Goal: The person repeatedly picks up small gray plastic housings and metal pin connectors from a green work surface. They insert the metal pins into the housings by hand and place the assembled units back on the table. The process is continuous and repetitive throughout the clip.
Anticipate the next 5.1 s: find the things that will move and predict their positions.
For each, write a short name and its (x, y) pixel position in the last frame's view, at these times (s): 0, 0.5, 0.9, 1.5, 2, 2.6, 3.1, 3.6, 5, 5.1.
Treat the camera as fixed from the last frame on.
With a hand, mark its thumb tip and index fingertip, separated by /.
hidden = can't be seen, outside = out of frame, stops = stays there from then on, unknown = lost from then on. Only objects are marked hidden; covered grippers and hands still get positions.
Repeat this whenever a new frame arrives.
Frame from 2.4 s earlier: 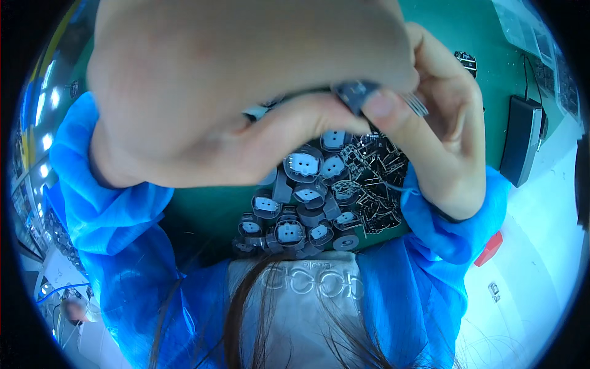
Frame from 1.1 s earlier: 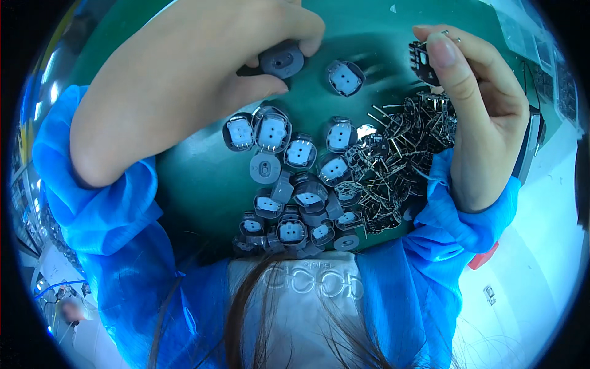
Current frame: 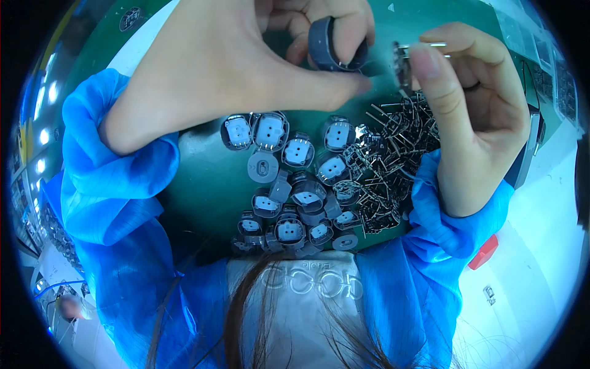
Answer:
gray plastic housing: (332, 44) (375, 59) (361, 64) (356, 45) hidden hidden hidden hidden hidden hidden
black circuit board with metal pins: (403, 66) (387, 76) (372, 69) (369, 64) hidden hidden hidden hidden hidden hidden
gray plastic housing: (336, 78) (336, 78) (336, 78) (336, 78) (336, 78) (351, 74) (342, 74) (357, 71) (357, 45) (364, 47)
black circuit board with metal pins: hidden hidden hidden hidden hidden (374, 91) (354, 76) (369, 76) (364, 58) (372, 63)
left hand: (333, 102)/(331, 63) (336, 103)/(374, 57) (337, 102)/(368, 54) (334, 75)/(351, 34) outside (338, 122)/(366, 67) (322, 115)/(343, 67) (316, 104)/(347, 59) (322, 77)/(340, 39) (333, 73)/(351, 36)
right hand: (422, 58)/(430, 35) (411, 66)/(424, 47) (391, 61)/(400, 36) (357, 58)/(367, 22) (384, 129)/(374, 96) (390, 79)/(407, 51) (377, 69)/(388, 46) (393, 69)/(402, 51) (380, 64)/(387, 30) (371, 68)/(382, 28)

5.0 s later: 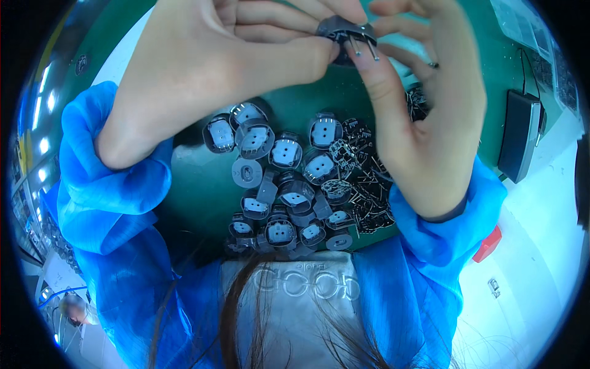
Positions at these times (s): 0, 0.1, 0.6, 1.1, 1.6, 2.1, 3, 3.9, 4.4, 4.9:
gray plastic housing: (344, 35) (351, 37) (363, 35) (364, 95) outside hidden hidden hidden hidden hidden
black circuit board with metal pins: (352, 48) (360, 53) (377, 40) (396, 97) outside hidden hidden hidden hidden hidden
gray plastic housing: (178, 86) (178, 86) (178, 86) (178, 86) (178, 86) (178, 86) (343, 50) (325, 10) (343, 45) (349, 58)
black circuit board with metal pins: hidden hidden hidden hidden hidden hidden hidden (388, 70) (372, 68) (369, 74)
left hand: (307, 71)/(326, 30) (319, 66)/(337, 26) (374, 52)/outside (351, 84)/(386, 25) outside (144, 63)/(170, 1) (315, 94)/(349, 56) (320, 47)/(331, 10) (336, 92)/(356, 41) (331, 93)/(347, 40)
right hand: (370, 54)/(374, 17) (360, 59)/(370, 15) (365, 40)/(351, 3) (382, 106)/(310, 42) (448, 34)/(450, 4) (442, 52)/(452, 50) (425, 50)/(398, 22) (375, 81)/(366, 50) (379, 66)/(379, 32) (382, 65)/(393, 33)

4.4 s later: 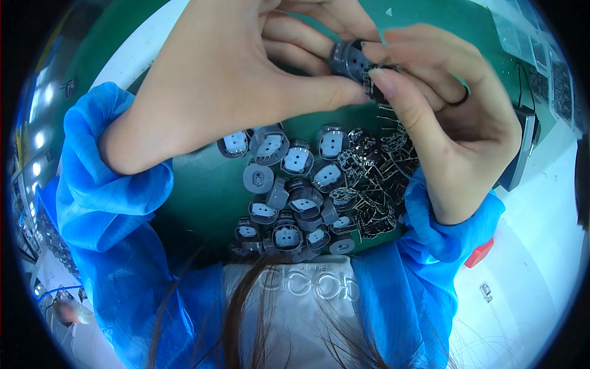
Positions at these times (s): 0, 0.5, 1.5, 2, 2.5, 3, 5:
gray plastic housing: (351, 61) (352, 74) (349, 73) (356, 54) (374, 64) hidden hidden
black circuit board with metal pins: (375, 83) (373, 89) (361, 72) (363, 66) (380, 69) hidden hidden
gray plastic housing: (333, 143) (333, 143) (333, 143) (333, 143) (333, 143) (333, 143) (346, 92)
left hand: (343, 106)/(363, 59) (338, 106)/(355, 56) (339, 114)/(355, 67) (324, 92)/(357, 47) (350, 104)/(377, 39) outside (316, 111)/(332, 67)
right hand: (382, 80)/(384, 49) (385, 81)/(397, 51) (380, 73)/(384, 59) (353, 79)/(351, 50) (353, 86)/(360, 36) (401, 121)/(395, 89) (380, 78)/(382, 58)

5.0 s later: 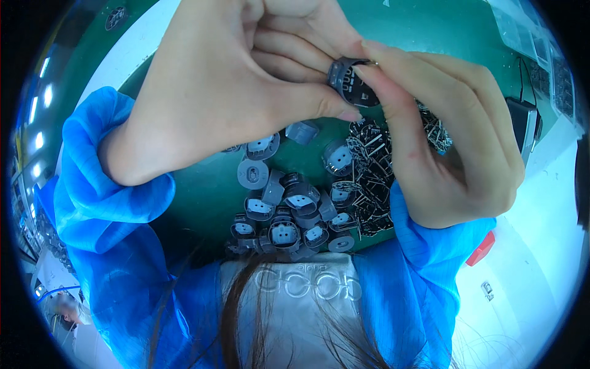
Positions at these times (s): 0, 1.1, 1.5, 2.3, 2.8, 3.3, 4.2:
gray plastic housing: (348, 80) (351, 60) hidden hidden hidden hidden hidden
gray plastic housing: (262, 144) (262, 144) (262, 144) (329, 33) (347, 75) (368, 61) (365, 73)
black circuit board with metal pins: hidden hidden hidden (420, 65) (377, 89) (379, 67) (373, 77)
left hand: (317, 102)/(333, 56) (314, 86)/(336, 41) outside (338, 58)/(360, 33) (337, 79)/(355, 46) (365, 47)/(374, 32) (319, 86)/(354, 37)
right hand: (383, 68)/(385, 45) (359, 73)/(358, 22) (428, 46)/(437, 11) (441, 65)/(418, 30) (394, 75)/(396, 48) (390, 64)/(405, 44) (392, 70)/(399, 48)

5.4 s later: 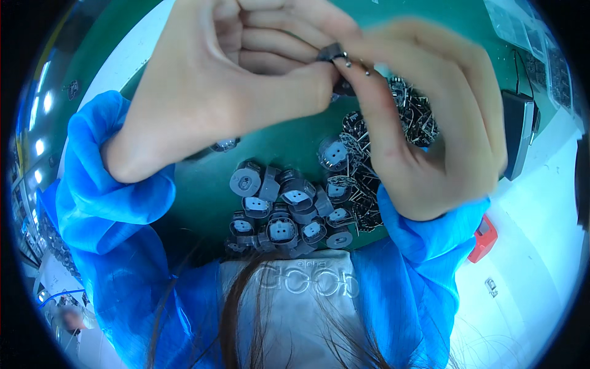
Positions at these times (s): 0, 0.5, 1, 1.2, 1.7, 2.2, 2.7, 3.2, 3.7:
gray plastic housing: (334, 63) (314, 7) hidden hidden hidden hidden hidden hidden hidden
black circuit board with metal pins: (343, 74) (322, 8) hidden hidden hidden hidden hidden hidden hidden
gray plastic housing: (283, 127) (283, 127) (283, 127) (321, 79) (295, 80) (337, 57) (341, 68) (343, 78) (333, 60)
black circuit board with metal pins: hidden hidden hidden (409, 29) (313, 80) (358, 57) (353, 72) (353, 82) (339, 73)
left hand: (291, 78)/(318, 38) (301, 17)/(300, 0) (293, 13)/outside (299, 100)/(328, 59) (313, 104)/(290, 70) (333, 89)/(341, 26) (319, 107)/(334, 57) (304, 103)/(317, 53) (303, 97)/(327, 57)
right hand: (371, 59)/(373, 27) (385, 51)/(388, 14) (411, 55)/(408, 40) (409, 52)/(396, 38) (334, 115)/(321, 92) (391, 64)/(384, 43) (378, 65)/(386, 34) (371, 67)/(386, 40) (340, 57)/(344, 9)

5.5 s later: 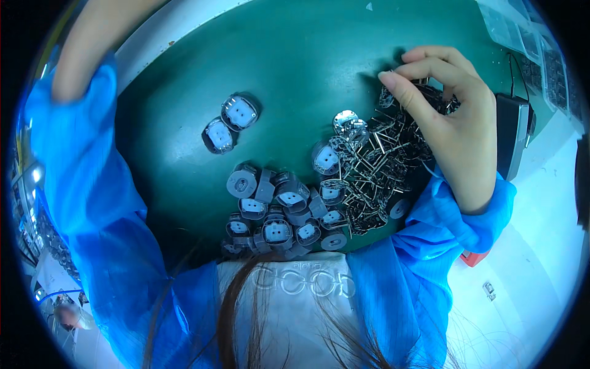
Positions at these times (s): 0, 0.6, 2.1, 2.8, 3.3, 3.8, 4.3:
gray plastic housing: (239, 112) (298, 73) (325, 76) (323, 70) (329, 71) hidden hidden
black circuit board with metal pins: hidden (358, 59) (337, 80) (336, 75) (338, 88) hidden hidden
gray plastic housing: (218, 136) (218, 136) (218, 136) (218, 136) (218, 136) (218, 136) (263, 137)
black circuit board with metal pins: hidden (335, 84) hidden hidden hidden (323, 107) (353, 69)
left hand: outside (283, 101)/(309, 58) (314, 103)/(321, 59) (297, 98)/(316, 53) (285, 101)/(296, 63) outside (242, 159)/(269, 122)
right hand: (388, 83)/(401, 69) (367, 72)/(354, 51) (363, 72)/(362, 50) (360, 68)/(364, 53) (333, 79)/(330, 34) (326, 105)/(318, 79) (363, 65)/(364, 41)

